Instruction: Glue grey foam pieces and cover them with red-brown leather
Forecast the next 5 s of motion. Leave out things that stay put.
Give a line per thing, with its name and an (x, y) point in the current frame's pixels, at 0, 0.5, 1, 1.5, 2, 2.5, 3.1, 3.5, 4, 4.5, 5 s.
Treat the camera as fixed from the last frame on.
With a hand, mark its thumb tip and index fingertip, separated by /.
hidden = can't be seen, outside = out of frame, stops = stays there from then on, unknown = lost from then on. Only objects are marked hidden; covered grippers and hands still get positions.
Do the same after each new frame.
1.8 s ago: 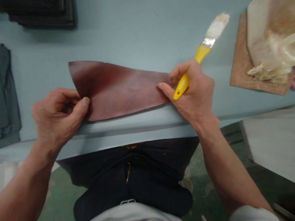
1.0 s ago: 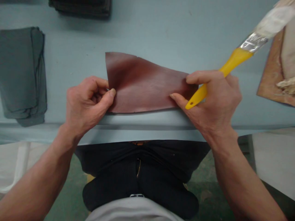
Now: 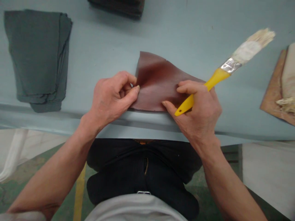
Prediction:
yellow-handled glue brush: (222, 74) (212, 75) (211, 75) (210, 75) (209, 75) (191, 75) (179, 82) stops
left hand: (136, 91)/(133, 91) (136, 91)/(135, 89) (136, 90)/(137, 90) (136, 89)/(134, 90) (136, 88)/(134, 91) (136, 88)/(135, 90) (134, 85)/(133, 87) (135, 81)/(132, 85) (138, 73)/(131, 80) (139, 67)/(131, 75) (139, 74)/(143, 77)
right hand: (164, 101)/(176, 91) (158, 101)/(169, 92) (159, 102)/(168, 91) (159, 102)/(168, 91) (156, 103)/(167, 92) (143, 102)/(154, 94) (135, 99)/(147, 93) (135, 97)/(147, 92) stops

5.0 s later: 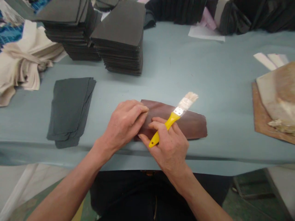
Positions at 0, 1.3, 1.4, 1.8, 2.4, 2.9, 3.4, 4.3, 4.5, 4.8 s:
yellow-handled glue brush: (174, 117) (181, 115) (181, 112) (187, 109) (193, 113) (196, 112) (209, 112) (186, 110) (184, 109) (195, 109)
left hand: (144, 113)/(147, 115) (150, 124)/(154, 108) (151, 125)/(154, 108) (157, 128)/(158, 108) (164, 126)/(172, 110) (169, 123)/(172, 106) (171, 123)/(173, 105) (164, 120)/(165, 101) (162, 120)/(163, 100) (170, 121)/(160, 98)
right hand: (142, 130)/(150, 126) (162, 127)/(161, 127) (163, 126)/(162, 125) (167, 122)/(166, 120) (173, 124)/(171, 121) (178, 124)/(173, 120) (185, 122)/(183, 117) (166, 122)/(166, 113) (165, 122)/(166, 112) (174, 120)/(177, 110)

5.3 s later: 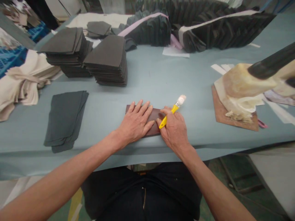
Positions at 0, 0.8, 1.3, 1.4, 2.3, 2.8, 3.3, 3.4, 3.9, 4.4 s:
yellow-handled glue brush: (174, 109) (175, 110) (154, 107) (161, 107) (174, 108) (174, 109) (172, 107) (167, 106) (153, 104) (165, 103)
red-brown leather piece: (153, 120) (150, 121) (145, 121) (147, 121) (153, 121) (153, 121) (150, 120) stops
left hand: (153, 122)/(152, 108) (148, 122)/(142, 105) (142, 119)/(140, 105) (144, 118)/(140, 105) (155, 131)/(156, 113) (149, 141)/(151, 121) (150, 141)/(145, 118) (150, 140)/(146, 117) (148, 139)/(142, 115) (150, 141)/(142, 117)
right hand: (158, 119)/(160, 112) (160, 119)/(162, 112) (144, 119)/(143, 111) (147, 119)/(148, 110) (163, 119)/(161, 110) (162, 118)/(161, 109) (158, 117)/(158, 108) (152, 115)/(152, 106) (140, 110)/(142, 102) (151, 110)/(154, 103)

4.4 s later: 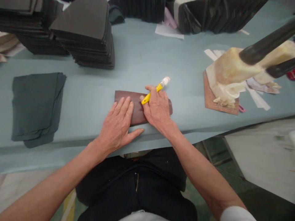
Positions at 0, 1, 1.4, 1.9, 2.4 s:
yellow-handled glue brush: (157, 90) (166, 89) (168, 88) (183, 93) (184, 91)
left hand: (142, 129)/(133, 104) (136, 107)/(132, 91) (136, 107)/(132, 92) (133, 106)/(132, 90) (120, 96)/(119, 85)
right hand: (143, 97)/(145, 89) (153, 98)/(154, 89) (155, 99)/(156, 90) (169, 100)/(173, 96) (172, 99)/(174, 95)

